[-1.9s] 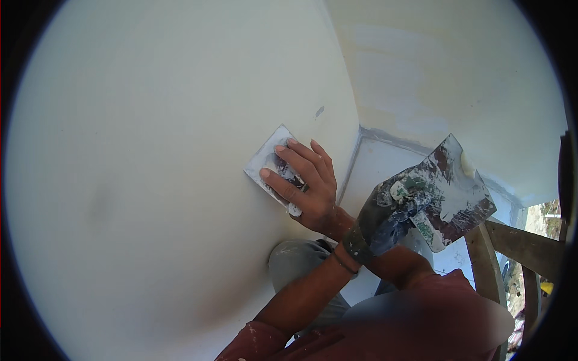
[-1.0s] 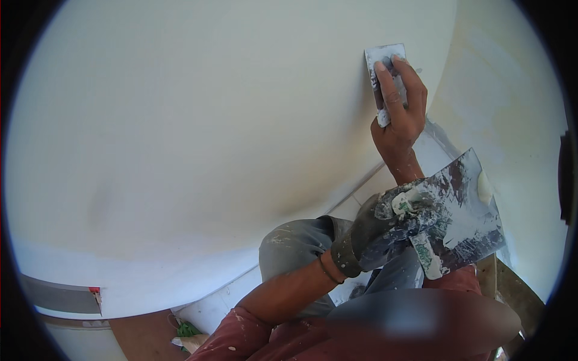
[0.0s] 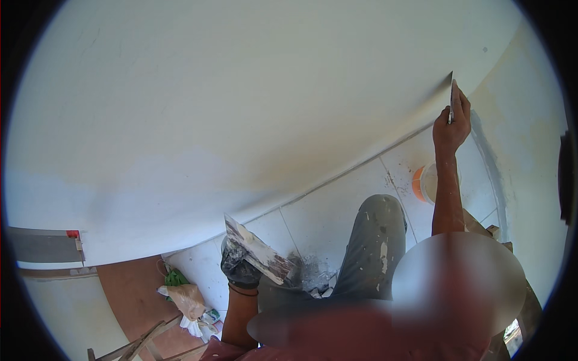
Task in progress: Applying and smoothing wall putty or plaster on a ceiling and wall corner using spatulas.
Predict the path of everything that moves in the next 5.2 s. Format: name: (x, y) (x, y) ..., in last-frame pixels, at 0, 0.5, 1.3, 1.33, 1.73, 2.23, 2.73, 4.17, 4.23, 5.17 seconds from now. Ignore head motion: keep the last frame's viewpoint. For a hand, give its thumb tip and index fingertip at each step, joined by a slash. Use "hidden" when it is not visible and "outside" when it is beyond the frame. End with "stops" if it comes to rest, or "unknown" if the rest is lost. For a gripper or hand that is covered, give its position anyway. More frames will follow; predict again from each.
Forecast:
wide metal putty scraper: (258, 252) (282, 239) (256, 247) (254, 247) (257, 245) (263, 243) (259, 244) (231, 246) (227, 249) (221, 259)
small metal putty scraper with green grip: (452, 96) (372, 189) (311, 169) (309, 168) (258, 183) (257, 156) (225, 166) (260, 218) (263, 220) (183, 239)
left hand: (231, 252)/(231, 228) (251, 245)/(262, 230) (256, 257)/(255, 246) (257, 256)/(256, 245) (254, 254)/(255, 244) (258, 254)/(259, 245) (261, 255)/(260, 245) (241, 261)/(234, 252) (233, 264)/(228, 255) (223, 271)/(220, 263)
right hand: (450, 110)/(453, 85) (385, 189)/(382, 175) (314, 172)/(311, 166) (312, 173)/(310, 166) (261, 190)/(261, 183) (260, 158)/(255, 144) (227, 171)/(228, 163) (260, 215)/(259, 209) (264, 218)/(263, 208) (185, 243)/(180, 232)

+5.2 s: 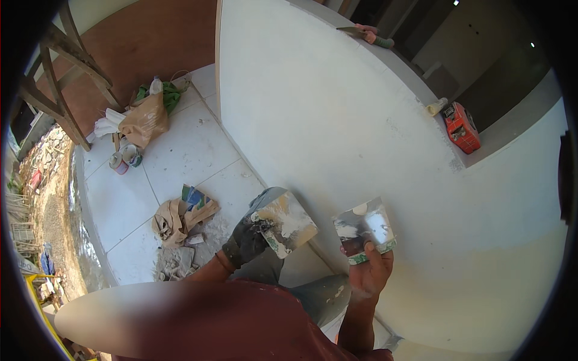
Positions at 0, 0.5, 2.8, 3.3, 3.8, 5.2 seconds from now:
wide metal putty scraper: (284, 224) (277, 228) (278, 255) (259, 212) (258, 178) (274, 174)
small metal putty scraper with green grip: (364, 231) (314, 223) (329, 263) (334, 268) (336, 280) (337, 280)
left hand: (266, 227)/(274, 220) (256, 221)/(269, 212) (259, 257)/(269, 247) (237, 222)/(246, 211) (259, 184)/(258, 176) (274, 184)/(277, 165)
right hand: (369, 241)/(369, 225) (323, 240)/(317, 222) (328, 271)/(334, 256) (331, 280)/(332, 271) (338, 286)/(343, 274) (338, 286)/(343, 275)

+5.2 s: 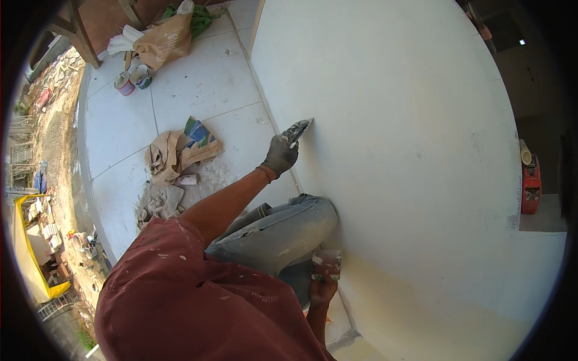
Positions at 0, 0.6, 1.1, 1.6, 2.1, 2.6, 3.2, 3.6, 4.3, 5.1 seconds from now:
wide metal putty scraper: (297, 132) (298, 157) (326, 159) (289, 63) (310, 169) (309, 188) (269, 124) (262, 99) (263, 104) (299, 144)
left hand: (294, 143)/(304, 123) (296, 167)/(305, 146) (323, 174)/(328, 149) (283, 72)/(285, 61) (304, 181)/(318, 161) (304, 202)/(318, 186) (270, 125)/(270, 116) (266, 107)/(267, 98) (265, 110)/(269, 102) (303, 146)/(303, 136)

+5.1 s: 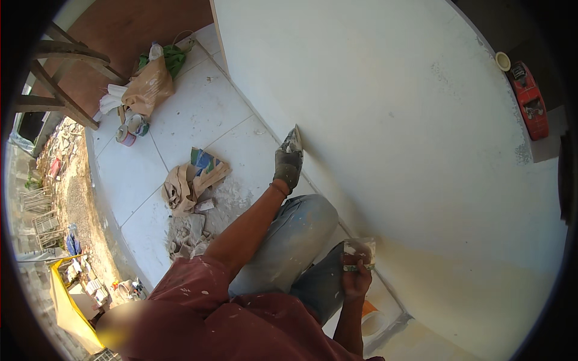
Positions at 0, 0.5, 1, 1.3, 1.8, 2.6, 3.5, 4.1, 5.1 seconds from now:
wide metal putty scraper: (293, 143) (320, 173) (255, 132) (296, 146) (301, 205) (286, 186) (230, 161) (217, 157) (280, 182)
small metal putty scraper with green grip: (359, 254) (366, 262) (364, 260) (364, 259) (348, 259) (339, 241) (338, 218) (297, 160) (344, 245)
left hand: (296, 144)/(295, 134) (323, 175)/(323, 165) (259, 135)/(258, 128) (296, 154)/(295, 142) (286, 224)/(293, 210) (263, 186)/(270, 175) (226, 176)/(227, 164) (215, 170)/(222, 156) (273, 172)/(283, 173)
right hand: (362, 261)/(364, 248) (368, 270)/(368, 256) (366, 269)/(368, 253) (367, 268)/(367, 252) (356, 264)/(351, 249) (341, 242)/(339, 235) (331, 216)/(340, 214) (284, 159)/(300, 158) (338, 248)/(345, 240)

